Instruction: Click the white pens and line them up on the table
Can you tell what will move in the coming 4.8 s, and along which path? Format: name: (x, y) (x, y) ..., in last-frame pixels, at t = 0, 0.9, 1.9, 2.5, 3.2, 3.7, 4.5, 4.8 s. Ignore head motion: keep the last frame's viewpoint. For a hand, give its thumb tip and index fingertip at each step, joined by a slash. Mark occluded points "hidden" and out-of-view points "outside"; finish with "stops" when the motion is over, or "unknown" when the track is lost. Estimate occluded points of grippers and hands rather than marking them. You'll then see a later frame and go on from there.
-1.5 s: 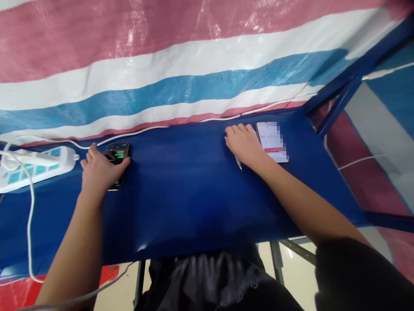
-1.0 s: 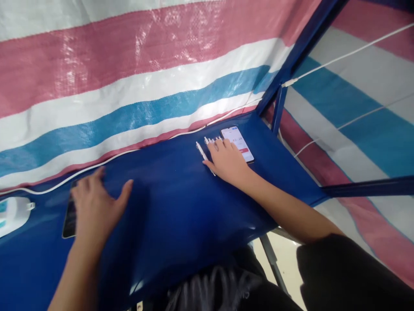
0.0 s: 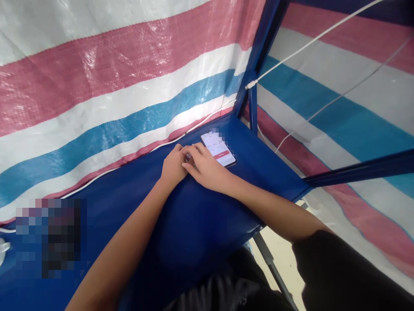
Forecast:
white pen with grey grip: hidden (191, 167) (185, 171) (180, 159) (176, 176) (177, 173) (174, 168) (173, 168)
white pen with grey grip: hidden (190, 173) (182, 175) (176, 170) stops
white pen with grey grip: hidden (188, 178) (180, 178) (174, 172) stops
white pen with grey grip: hidden (179, 174) (173, 171) (169, 170) stops
white pen with grey grip: hidden (177, 177) (169, 175) stops
left hand: (188, 158)/(192, 156) (175, 163)/(172, 161) (193, 197)/(186, 173) (185, 187)/(180, 170) (168, 182)/(172, 175) (168, 180)/(172, 180) (166, 176)/(169, 175) (166, 175)/(168, 173)
right hand: (186, 163)/(182, 156) (191, 169)/(186, 162) (193, 184)/(199, 186) (178, 162)/(188, 157) (174, 155)/(195, 171) (177, 175)/(193, 174) (181, 167)/(187, 161) (180, 160)/(186, 159)

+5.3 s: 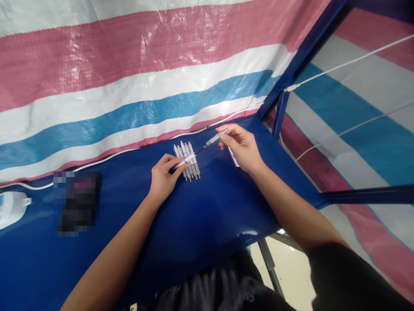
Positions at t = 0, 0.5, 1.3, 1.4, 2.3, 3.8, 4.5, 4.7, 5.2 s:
white pen with grey grip: (201, 148) (195, 158) (195, 161) (197, 165) (193, 167) (212, 149) (211, 150) stops
left hand: (188, 163)/(187, 159) (189, 166)/(190, 165) (189, 167)/(191, 166) (190, 168)/(191, 167) (192, 168)/(189, 165) (195, 149)/(193, 142) (196, 149)/(191, 135) (197, 149)/(192, 139) (200, 147)/(195, 140)
right hand: (218, 134)/(217, 131) (209, 152)/(208, 148) (206, 153)/(213, 159) (206, 152)/(216, 162) (207, 167)/(217, 176) (210, 149)/(200, 130) (209, 151)/(202, 129) (207, 155)/(198, 136) (207, 150)/(202, 132)

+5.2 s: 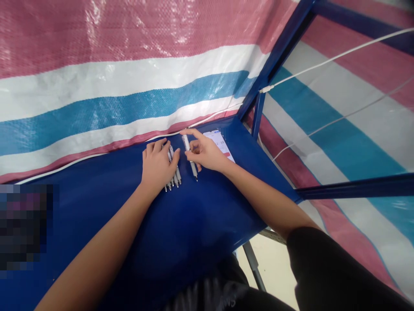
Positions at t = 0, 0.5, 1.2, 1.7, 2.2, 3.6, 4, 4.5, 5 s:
white pen with grey grip: (176, 167) (177, 165) (172, 157) (156, 152) (155, 158) (166, 152) (169, 149) (173, 150) (176, 155)
left hand: (178, 150)/(174, 143) (178, 152)/(173, 142) (176, 147)/(171, 131) (156, 138)/(149, 131) (156, 138)/(149, 130) (161, 148)/(165, 149) (165, 143)/(165, 151) (168, 148)/(168, 146) (169, 150)/(165, 158)
right hand: (186, 153)/(179, 134) (186, 150)/(182, 127) (187, 150)/(183, 129) (189, 148)/(185, 127) (188, 153)/(181, 131) (179, 152)/(201, 162) (182, 155)/(191, 160) (184, 155)/(195, 165) (187, 161)/(191, 161)

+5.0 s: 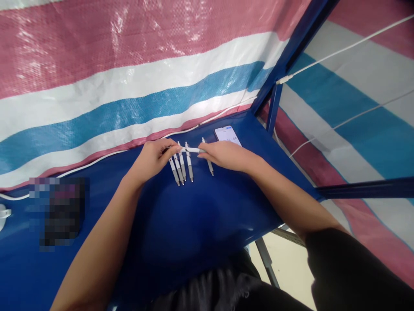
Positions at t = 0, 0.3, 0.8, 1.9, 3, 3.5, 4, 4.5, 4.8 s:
white pen with grey grip: (190, 150) (191, 151) (192, 147) (194, 139) (193, 143) (195, 145) (191, 148) (191, 150) (190, 147)
left hand: (182, 146)/(178, 154) (189, 154)/(190, 149) (182, 148)/(177, 157) (185, 152)/(184, 150) (184, 149)/(183, 147) (185, 150)/(186, 149) (183, 154)/(183, 150) (183, 140)/(170, 136) (188, 127)/(181, 121)
right hand: (199, 157)/(203, 157) (197, 156)/(202, 163) (199, 145)/(205, 150) (207, 124)/(207, 123) (204, 125)/(219, 144) (203, 134)/(213, 146) (199, 137)/(215, 152) (206, 157)/(217, 160) (224, 125)/(235, 136)

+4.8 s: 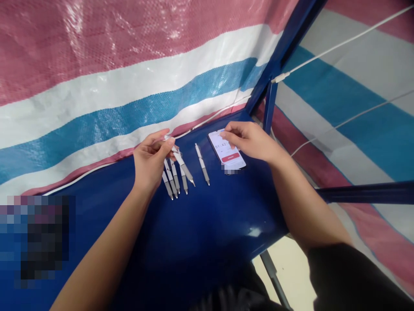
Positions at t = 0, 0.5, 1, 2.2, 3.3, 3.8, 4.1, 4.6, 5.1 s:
white pen with grey grip: (180, 162) (188, 155) (192, 158) (200, 164) stops
white pen with grey grip: (183, 175) (183, 175) (183, 175) (183, 175) (179, 166) (172, 171) (179, 184) (180, 191) (185, 177)
left hand: (177, 138)/(170, 131) (190, 138)/(185, 131) (194, 140)/(189, 138) (199, 145)/(193, 142) (173, 140)/(172, 141) (166, 170)/(166, 157) (170, 189)/(168, 181) (173, 196)/(168, 198) (166, 187)/(169, 193)
right hand: (217, 134)/(230, 143) (220, 134)/(228, 141) (221, 135)/(227, 141) (221, 138)/(222, 142) (176, 185)/(193, 175) (181, 167)/(205, 180) (185, 189)/(213, 188) (188, 195)/(209, 195) (190, 181)/(196, 174)

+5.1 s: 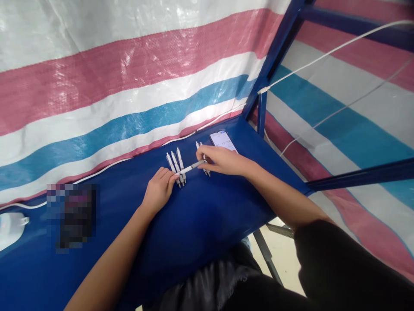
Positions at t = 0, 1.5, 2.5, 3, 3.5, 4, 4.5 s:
white pen with grey grip: (191, 168) (188, 166) (188, 161) (189, 152) (182, 164) (183, 165) (184, 168)
left hand: (176, 174)/(177, 181) (172, 171)/(174, 175) (176, 173)/(177, 175) (173, 171)/(175, 171) (173, 172)/(176, 173) (173, 172)/(176, 174) (174, 174)/(176, 178)
right hand: (195, 168)/(200, 164) (194, 159)/(200, 160) (195, 152)/(196, 144) (201, 142)/(202, 134) (192, 157)/(195, 154) (192, 164)/(195, 158) (191, 165)/(194, 160)

